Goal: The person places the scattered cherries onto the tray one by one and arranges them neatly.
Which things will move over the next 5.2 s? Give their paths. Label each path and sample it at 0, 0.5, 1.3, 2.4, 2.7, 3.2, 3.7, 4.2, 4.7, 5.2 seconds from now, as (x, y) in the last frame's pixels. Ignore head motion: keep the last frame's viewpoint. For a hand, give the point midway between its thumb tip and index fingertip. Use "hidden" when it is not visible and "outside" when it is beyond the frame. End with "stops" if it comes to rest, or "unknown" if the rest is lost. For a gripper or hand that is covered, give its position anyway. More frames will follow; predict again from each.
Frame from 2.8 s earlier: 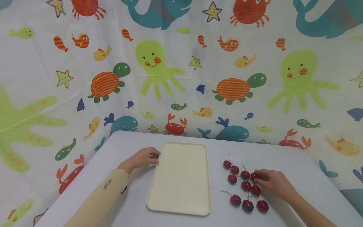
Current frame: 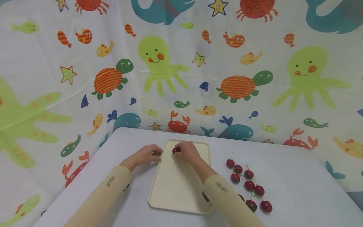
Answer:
right hand: (171, 151) (171, 151) (169, 149) (190, 146) (201, 149) (216, 156) (240, 161) (247, 169) (246, 174) (245, 175)

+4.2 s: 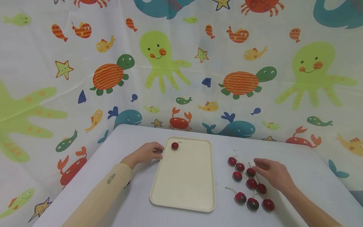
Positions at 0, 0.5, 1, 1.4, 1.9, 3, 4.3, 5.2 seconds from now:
dark red cherry: (251, 172) (251, 172) (250, 171) (249, 167) (246, 160) (218, 143) (192, 146) (189, 148)
right hand: (250, 166) (249, 170) (247, 172) (247, 168) (244, 160) (216, 142) (189, 145) (185, 147)

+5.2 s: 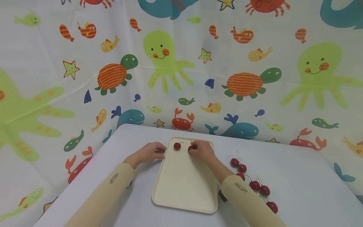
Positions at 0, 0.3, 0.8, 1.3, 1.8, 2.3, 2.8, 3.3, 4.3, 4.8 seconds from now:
dark red cherry: (234, 163) (234, 163) (234, 163) (234, 163) (234, 163) (234, 163) (233, 164) (233, 164) (228, 152) (217, 148)
right hand: (187, 148) (188, 145) (198, 141) (222, 139) (233, 146) (232, 155) (229, 162) (229, 164) (223, 152) (212, 148)

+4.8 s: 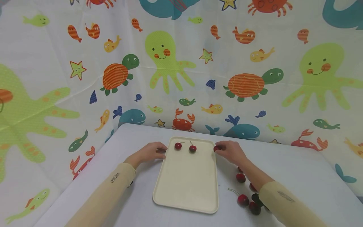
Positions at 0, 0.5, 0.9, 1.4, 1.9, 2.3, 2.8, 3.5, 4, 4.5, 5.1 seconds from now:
dark red cherry: (217, 149) (209, 148) (206, 149) stops
right hand: (213, 148) (204, 148) (201, 148) (198, 148) (198, 149) (198, 149) (200, 145) (215, 147) (232, 153) (238, 162) (238, 170)

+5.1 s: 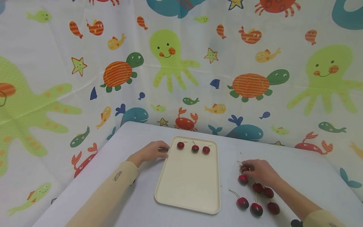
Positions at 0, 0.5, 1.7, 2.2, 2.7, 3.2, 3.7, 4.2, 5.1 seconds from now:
dark red cherry: (244, 168) (246, 163) (207, 152) (192, 154) (184, 155) (180, 153) (178, 156) stops
right hand: (240, 171) (242, 165) (202, 153) (187, 156) (179, 157) (176, 156) (175, 158) (175, 159) (218, 161)

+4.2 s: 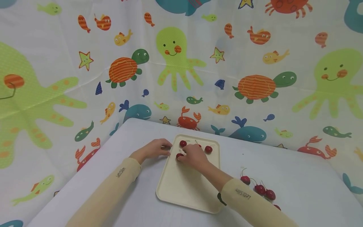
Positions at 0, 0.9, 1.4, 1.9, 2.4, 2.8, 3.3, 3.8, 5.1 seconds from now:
dark red cherry: (245, 180) (245, 180) (245, 180) (245, 180) (244, 181) (244, 181) (242, 174) (231, 164) (199, 157)
right hand: (177, 158) (221, 162) (235, 168) (240, 174) (241, 179) (240, 184) (237, 177) (227, 166) (194, 160)

